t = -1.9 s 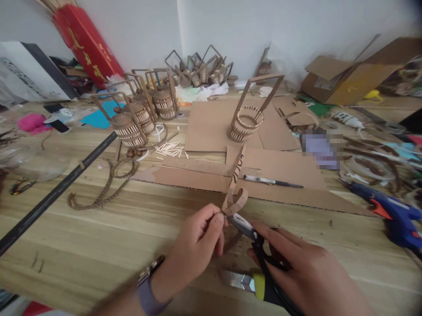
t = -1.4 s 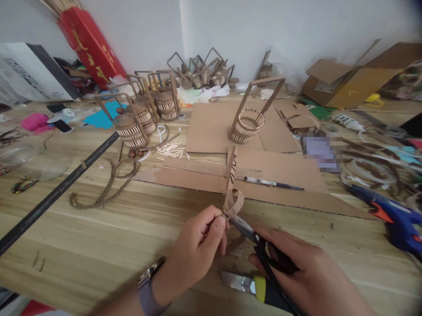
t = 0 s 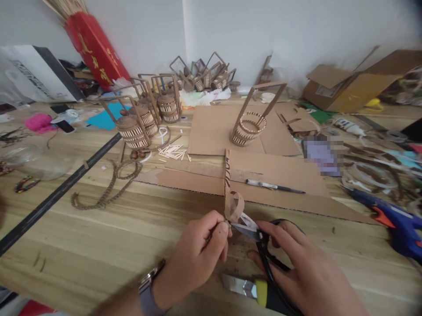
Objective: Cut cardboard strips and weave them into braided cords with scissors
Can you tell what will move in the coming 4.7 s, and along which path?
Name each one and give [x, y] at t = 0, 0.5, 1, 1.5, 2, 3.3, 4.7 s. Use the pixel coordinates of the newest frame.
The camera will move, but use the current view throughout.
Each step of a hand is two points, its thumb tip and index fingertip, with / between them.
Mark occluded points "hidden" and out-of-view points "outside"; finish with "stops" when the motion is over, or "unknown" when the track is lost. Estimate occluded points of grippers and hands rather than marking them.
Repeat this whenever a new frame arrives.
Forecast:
long corrugated cardboard strip with black print: [228, 198] [223, 196] [229, 199] [245, 212] [250, 218] [254, 216] [268, 221]
left hand: [226, 220]/[224, 242] [221, 213]/[223, 233] [228, 219]/[229, 236] [244, 249]/[243, 270] [250, 260]/[252, 276] [248, 255]/[246, 271] [254, 265]/[255, 283]
right hand: [255, 250]/[251, 227] [256, 248]/[248, 226] [280, 243]/[262, 222] [255, 248]/[246, 249] [261, 255]/[267, 274] [256, 245]/[254, 257] [298, 239]/[285, 229]

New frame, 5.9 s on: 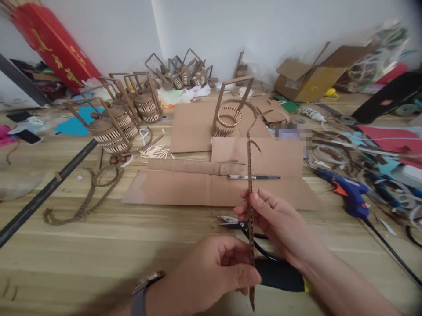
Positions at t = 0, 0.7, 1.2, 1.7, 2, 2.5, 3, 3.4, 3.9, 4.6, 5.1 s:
long corrugated cardboard strip with black print: [251, 215] [204, 183] [202, 178] [201, 174] [201, 175] [211, 183] [222, 186] [227, 182] stops
left hand: [272, 280]/[261, 267] [227, 207]/[221, 208] [228, 210]/[222, 210] [229, 213]/[222, 212] [231, 213]/[223, 212] [225, 228]/[216, 240] [222, 241]/[227, 249] [221, 234]/[225, 245] [226, 236]/[229, 247] [229, 238]/[236, 240] [228, 237]/[231, 251]
right hand: [249, 192]/[243, 203] [232, 238]/[226, 243] [230, 231]/[227, 245] [231, 233]/[231, 246] [232, 235]/[236, 249] [238, 232]/[237, 244] [236, 232]/[236, 247] [236, 231]/[231, 239] [238, 232]/[235, 238] [241, 232]/[235, 241] [237, 230]/[235, 240]

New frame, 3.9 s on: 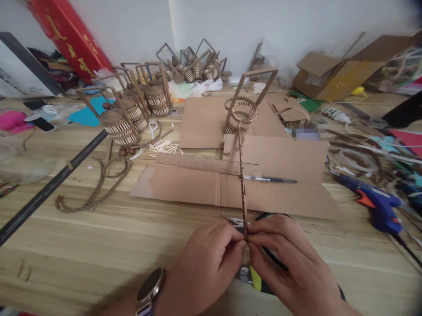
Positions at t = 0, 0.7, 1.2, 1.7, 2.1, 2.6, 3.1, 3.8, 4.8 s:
long corrugated cardboard strip with black print: [243, 186] [243, 185] [242, 186] [241, 184] [242, 187] [240, 187] [243, 190] [242, 192] [241, 196]
left hand: [238, 241]/[241, 253] [242, 244]/[249, 246] [240, 242]/[244, 257] [246, 232]/[256, 248] [251, 238]/[257, 255] [251, 232]/[259, 244] [248, 234]/[254, 250] [251, 233]/[258, 246] [247, 234]/[259, 244]
right hand: [253, 239]/[250, 246] [257, 240]/[251, 249] [253, 237]/[250, 248] [250, 242]/[243, 241] [258, 235]/[252, 239] [256, 243]/[244, 241] [254, 239]/[247, 240] [253, 239]/[245, 236] [254, 238]/[247, 239]

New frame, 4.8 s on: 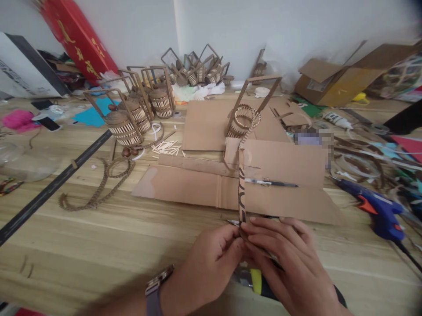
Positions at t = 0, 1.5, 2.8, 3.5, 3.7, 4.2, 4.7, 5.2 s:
long corrugated cardboard strip with black print: [242, 198] [242, 201] [242, 205] [245, 207] [246, 205] [245, 209] stops
left hand: [248, 237]/[259, 247] [248, 235]/[256, 254] [254, 242]/[264, 253] [260, 246]/[265, 252] [250, 236]/[259, 248] [258, 245]/[263, 257] [251, 243]/[255, 261] [250, 237]/[260, 251]
right hand: [255, 240]/[248, 241] [256, 241]/[247, 242] [259, 241]/[253, 243] [263, 242]/[255, 241] [255, 244]/[248, 243] [265, 239]/[258, 240] [261, 241]/[252, 240] [255, 241]/[249, 242]

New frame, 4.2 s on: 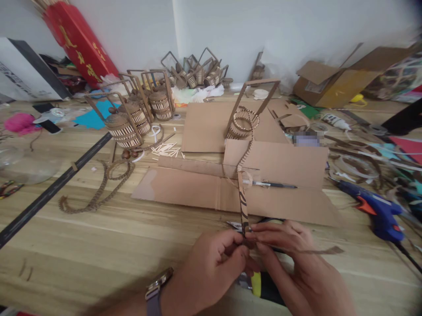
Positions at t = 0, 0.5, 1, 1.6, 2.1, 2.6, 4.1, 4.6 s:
left hand: [257, 247]/[262, 258] [250, 244]/[254, 263] [248, 239]/[258, 253] [248, 238]/[258, 250] [256, 244]/[260, 255] [250, 242]/[261, 256] [247, 239]/[259, 248] [254, 243]/[260, 250]
right hand: [263, 241]/[256, 242] [260, 243]/[251, 242] [254, 243]/[247, 244] [254, 243]/[249, 244] [261, 243]/[254, 244] [257, 244]/[249, 245] [253, 244]/[246, 245] [259, 238]/[253, 239]

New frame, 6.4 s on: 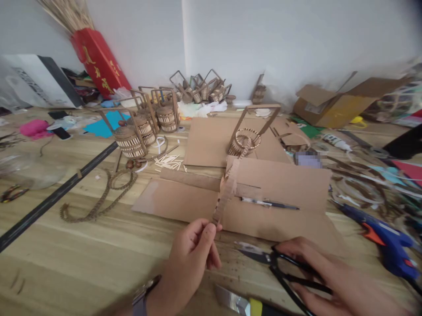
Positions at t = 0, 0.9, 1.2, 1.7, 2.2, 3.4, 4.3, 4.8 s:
black-handled scissors: [276, 262] [262, 251] [260, 251] [259, 251] [258, 252] [260, 252] [256, 247] [256, 247]
long corrugated cardboard strip with black print: [218, 212] [228, 222] [228, 222] [228, 223] [229, 224] [227, 225] [246, 247] [247, 241]
left hand: [218, 219]/[221, 233] [227, 234]/[231, 250] [229, 238]/[229, 256] [226, 235]/[222, 266] [229, 231]/[227, 258] [224, 235]/[224, 253] unknown
right hand: [293, 275]/[273, 251] [274, 269]/[256, 236] [276, 268]/[254, 238] [276, 272]/[250, 238] [263, 269]/[252, 238] [269, 265]/[254, 241] [253, 281]/[245, 265] [251, 285]/[250, 277]

